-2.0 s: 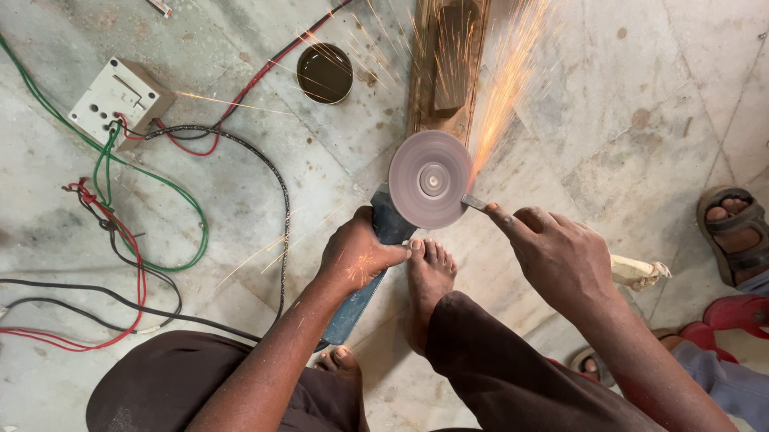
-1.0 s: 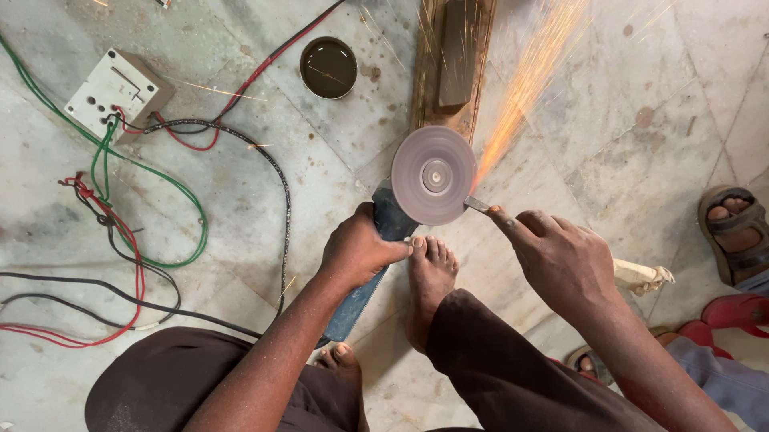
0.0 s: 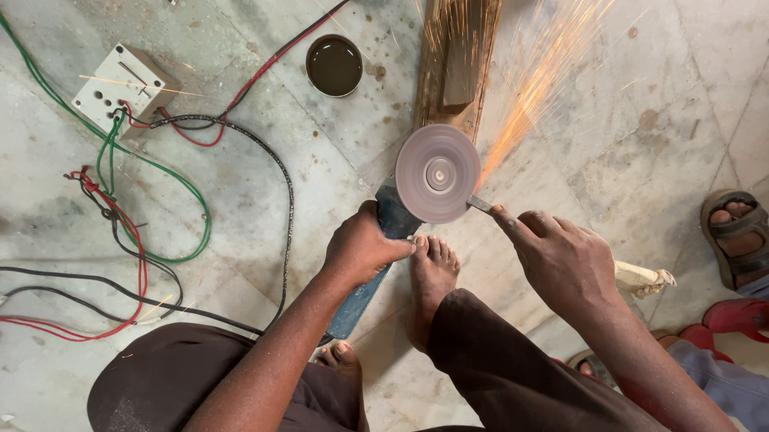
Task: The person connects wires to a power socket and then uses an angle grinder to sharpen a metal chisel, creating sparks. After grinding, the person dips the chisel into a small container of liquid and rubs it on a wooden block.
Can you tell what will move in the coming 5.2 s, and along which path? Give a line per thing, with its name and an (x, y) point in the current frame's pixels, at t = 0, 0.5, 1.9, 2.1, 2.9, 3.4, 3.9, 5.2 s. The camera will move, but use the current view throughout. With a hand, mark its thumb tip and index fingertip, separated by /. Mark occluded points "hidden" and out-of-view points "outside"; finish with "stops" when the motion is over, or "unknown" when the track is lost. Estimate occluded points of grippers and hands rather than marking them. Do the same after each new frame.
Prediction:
metal chisel with pale handle: (484, 205) (487, 201) (545, 243) (539, 245) (485, 209) (482, 206) (486, 200) (541, 220)
right hand: (521, 236)/(497, 210) (526, 232)/(500, 204) (562, 252)/(548, 249) (556, 252)/(542, 248) (523, 235)/(499, 207) (522, 233)/(496, 205) (527, 233)/(499, 205) (548, 232)/(541, 212)

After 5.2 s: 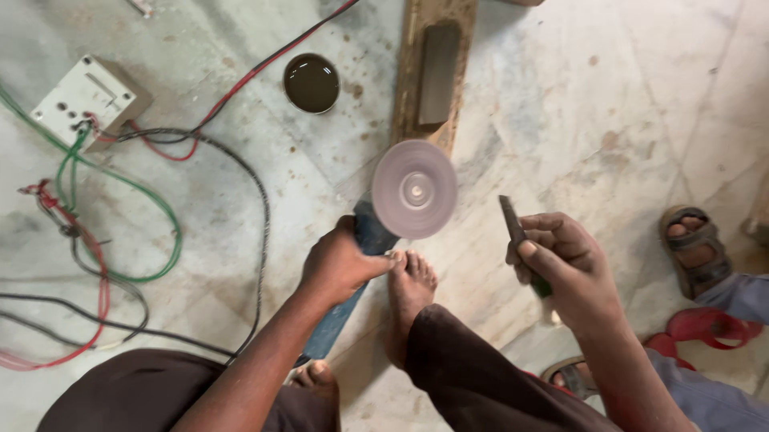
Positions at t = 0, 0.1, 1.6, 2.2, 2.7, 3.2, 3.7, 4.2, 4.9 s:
metal chisel with pale handle: (517, 232) (528, 233) (464, 210) (461, 210) (460, 208) (460, 211) (459, 211) (459, 210) (537, 252)
right hand: (524, 244)/(517, 223) (542, 245)/(530, 227) (507, 240)/(476, 214) (505, 238)/(474, 212) (506, 240)/(474, 212) (504, 245)/(473, 212) (502, 245)/(473, 212) (501, 248)/(473, 213) (555, 258)/(531, 256)

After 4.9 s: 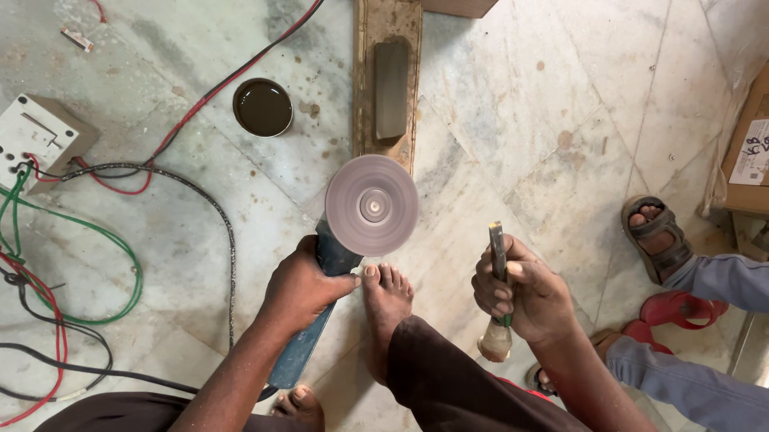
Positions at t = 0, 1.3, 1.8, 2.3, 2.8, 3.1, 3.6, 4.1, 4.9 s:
metal chisel with pale handle: (499, 262) (475, 282) (482, 297) (478, 293) (452, 247) (445, 250) (431, 243) stops
left hand: (355, 280)/(328, 253) (356, 277)/(334, 257) (355, 279)/(332, 258) (357, 280)/(333, 257) (357, 281)/(336, 258) (358, 285)/(334, 260) (361, 286)/(330, 257) (363, 285)/(330, 257) (366, 285)/(342, 263)
right hand: (516, 267)/(494, 266) (490, 288)/(475, 277) (494, 301)/(483, 293) (488, 297)/(476, 287) (486, 266)/(468, 246) (480, 271)/(461, 250) (478, 267)/(447, 242) (476, 262)/(447, 238) (470, 264)/(448, 243)

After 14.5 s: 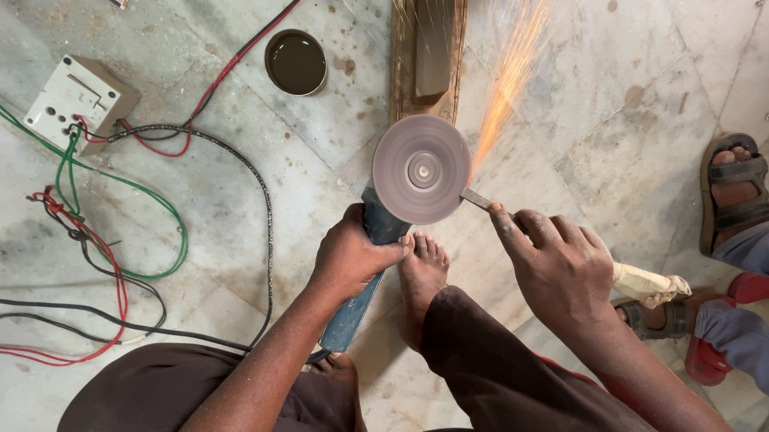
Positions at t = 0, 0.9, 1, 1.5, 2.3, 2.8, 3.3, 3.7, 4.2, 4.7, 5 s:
metal chisel with pale handle: (481, 200) (475, 208) (476, 205) (479, 205) (481, 204) (482, 201) (479, 206) (479, 209) (483, 200) (479, 209) (548, 243)
right hand: (520, 233)/(496, 205) (516, 239)/(491, 211) (516, 236)/(493, 210) (516, 236)/(494, 209) (517, 235)/(497, 207) (519, 233)/(499, 206) (519, 237)/(496, 210) (517, 241)/(496, 213) (519, 231)/(500, 204) (518, 240)/(494, 210) (551, 254)/(545, 237)

